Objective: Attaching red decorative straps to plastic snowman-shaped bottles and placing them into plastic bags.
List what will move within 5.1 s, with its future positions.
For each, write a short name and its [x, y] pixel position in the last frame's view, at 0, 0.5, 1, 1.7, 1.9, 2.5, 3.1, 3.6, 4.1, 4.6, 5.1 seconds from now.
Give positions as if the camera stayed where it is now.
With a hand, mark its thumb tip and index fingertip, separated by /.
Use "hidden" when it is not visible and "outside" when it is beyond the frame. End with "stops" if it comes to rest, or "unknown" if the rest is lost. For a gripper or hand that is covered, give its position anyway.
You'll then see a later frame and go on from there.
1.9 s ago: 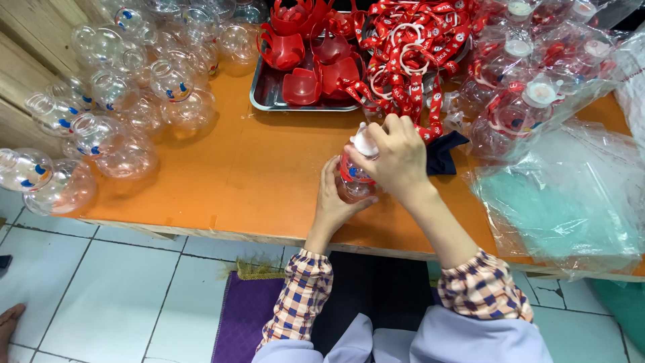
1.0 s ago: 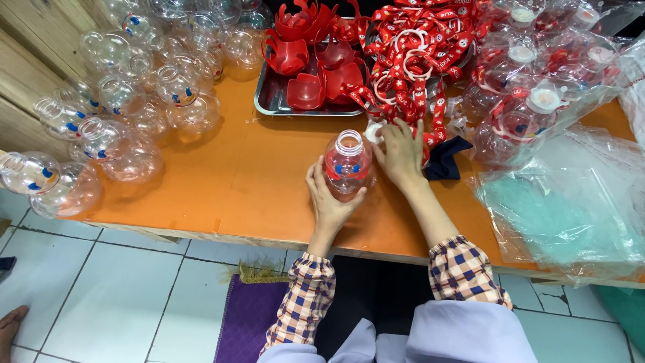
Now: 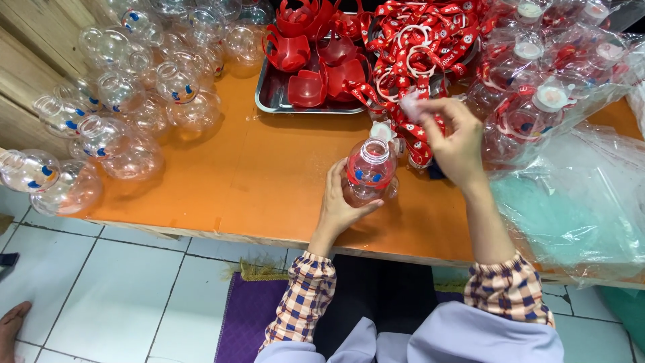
clear snowman bottle with red collar: [370, 172] [365, 174] [360, 177] [363, 176] [368, 176] [337, 152] [327, 138] stops
white bottle cap with clear lid: [411, 106] [365, 144] [368, 147] [375, 144] [378, 147] [456, 122] [460, 132] [465, 136] [466, 135] [472, 129] [441, 111]
bunch of red printed straps: [413, 69] [413, 69] [413, 69] [413, 69] [413, 69] [413, 69] [413, 69] [416, 72] [421, 54] [414, 63] [414, 63]
left hand: [382, 207]/[347, 160] [382, 207]/[347, 160] [384, 208]/[347, 159] [384, 207]/[347, 159] [384, 208]/[348, 159] [356, 179]/[311, 143] [390, 166]/[385, 143] [429, 162]/[425, 136] [426, 80]/[375, 49] [421, 159]/[421, 147] [419, 186]/[423, 168]
right hand: [424, 115]/[419, 107] [370, 157]/[371, 147] [344, 151]/[380, 144] [351, 152]/[391, 144] [364, 160]/[381, 116] [443, 122]/[460, 116] [447, 134]/[461, 133] [454, 137]/[467, 137] [456, 138]/[468, 136] [460, 134]/[474, 137] [429, 112]/[437, 100]

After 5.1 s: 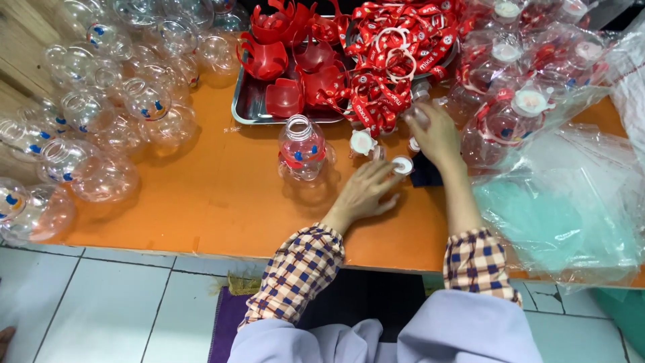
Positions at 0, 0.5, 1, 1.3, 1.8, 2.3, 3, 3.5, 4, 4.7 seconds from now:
clear snowman bottle with red collar: [302, 150] [302, 150] [302, 150] [302, 150] [301, 151] [320, 162] [353, 180] [348, 183] stops
white bottle cap with clear lid: [418, 117] [419, 120] [412, 157] [409, 177] [405, 178] [382, 181] [411, 161] [353, 154] stops
left hand: [399, 195]/[402, 176] [399, 192]/[400, 161] [393, 195]/[391, 155] [365, 182]/[362, 170] [326, 171]/[269, 148] [338, 186]/[298, 155] [363, 216]/[334, 165] [366, 215]/[336, 163] [363, 212]/[330, 171] [362, 213]/[330, 176]
right hand: [406, 119]/[414, 106] [424, 124]/[428, 122] [429, 153]/[410, 144] [419, 163]/[398, 165] [413, 163]/[389, 155] [386, 165]/[362, 167] [415, 158]/[414, 143] [343, 164]/[337, 151] [354, 162]/[343, 142] [342, 166]/[344, 157]

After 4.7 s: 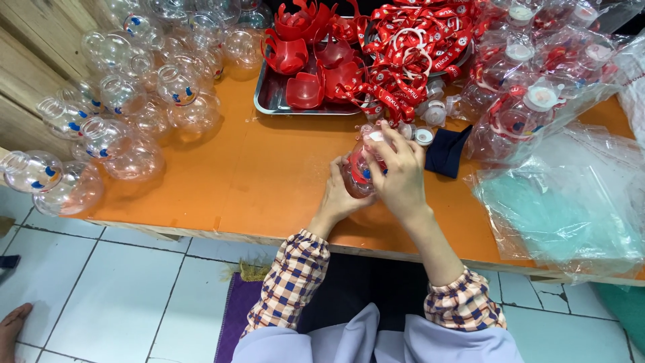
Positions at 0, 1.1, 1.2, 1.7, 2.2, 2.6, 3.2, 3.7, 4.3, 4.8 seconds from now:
white bottle cap with clear lid: [375, 139] [369, 134] [367, 132] [378, 143] [383, 144] [376, 141] [384, 142] [387, 135] [391, 136] [381, 143]
right hand: [363, 152]/[365, 143] [353, 135]/[360, 130] [353, 135]/[358, 130] [369, 149]/[383, 140] [369, 147]/[383, 143] [366, 147]/[383, 139] [372, 157]/[377, 116] [366, 132]/[388, 116] [380, 138]/[386, 117] [367, 149]/[376, 125]

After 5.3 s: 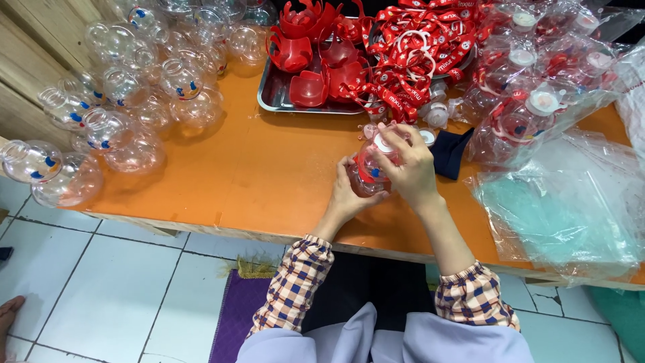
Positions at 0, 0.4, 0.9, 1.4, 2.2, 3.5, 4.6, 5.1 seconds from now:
clear snowman bottle with red collar: [370, 170] [368, 170] [368, 170] [376, 171] [368, 174] [374, 173] [368, 156] [328, 126]
white bottle cap with clear lid: [385, 142] [381, 141] [385, 142] [390, 146] [384, 142] [386, 144] [375, 129] [329, 98]
left hand: [386, 197]/[354, 165] [386, 197]/[354, 165] [386, 199]/[355, 164] [388, 201]/[357, 167] [387, 199]/[354, 169] [396, 206]/[353, 166] [387, 187]/[342, 149] [352, 155]/[304, 124]
right hand: [370, 149]/[379, 127] [367, 145]/[379, 124] [370, 145]/[386, 128] [367, 154]/[373, 108] [376, 140]/[387, 115] [373, 148]/[375, 123] [414, 153]/[424, 140] [390, 150]/[396, 142]

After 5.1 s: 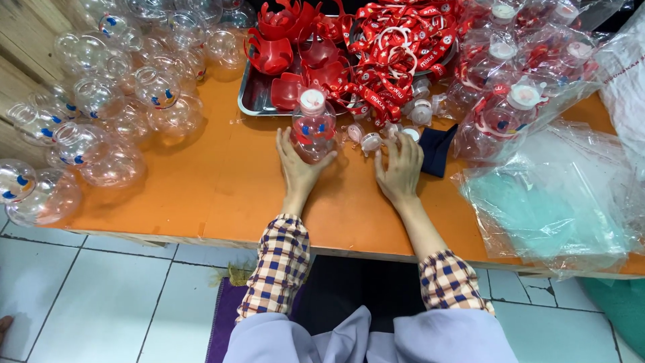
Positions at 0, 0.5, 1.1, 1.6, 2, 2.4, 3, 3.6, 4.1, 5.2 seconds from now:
bunch of red printed straps: [395, 61] [395, 61] [395, 61] [395, 61] [398, 42] stops
red strap with white ring: hidden hidden [380, 126] [385, 130] [380, 134] [360, 166] [369, 159] [372, 46] [410, 105] [396, 173]
left hand: [338, 158]/[288, 129] [333, 154]/[277, 122] [358, 191]/[356, 167] [356, 183]/[349, 169] [355, 181]/[348, 169] [352, 176]/[346, 146] [354, 177]/[354, 171] [351, 177]/[350, 173] [352, 176]/[346, 154] [364, 103]/[358, 93]
right hand: [378, 151]/[383, 143] [364, 146]/[376, 122] [377, 177]/[375, 157] [400, 121]/[402, 97] [404, 106]/[400, 100] [361, 203]/[358, 201] [381, 137]/[386, 134] [378, 58]/[363, 22] [422, 119]/[414, 97] [402, 189]/[404, 199]

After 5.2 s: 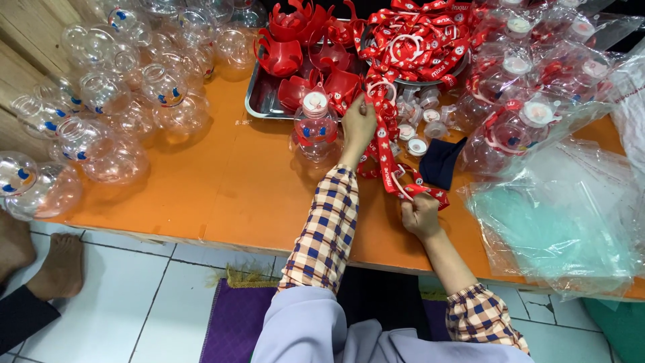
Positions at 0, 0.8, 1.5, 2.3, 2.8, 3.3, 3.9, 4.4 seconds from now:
red strap with white ring: [401, 182] [404, 180] [401, 181] [401, 180] [406, 176] [401, 181] [381, 168] [394, 178]
left hand: [372, 110]/[366, 99] [368, 83]/[346, 64] [373, 93]/[362, 80] [376, 99]/[351, 59] [397, 112]/[384, 79] [366, 155]/[370, 133] [371, 157]/[370, 134] [376, 155]/[369, 131]
right hand: [406, 197]/[407, 208] [393, 191]/[398, 202] [391, 191]/[397, 201] [391, 187]/[394, 196] [409, 179]/[406, 189] [408, 142]/[420, 165] [357, 81]/[355, 78] [374, 113]/[368, 109]

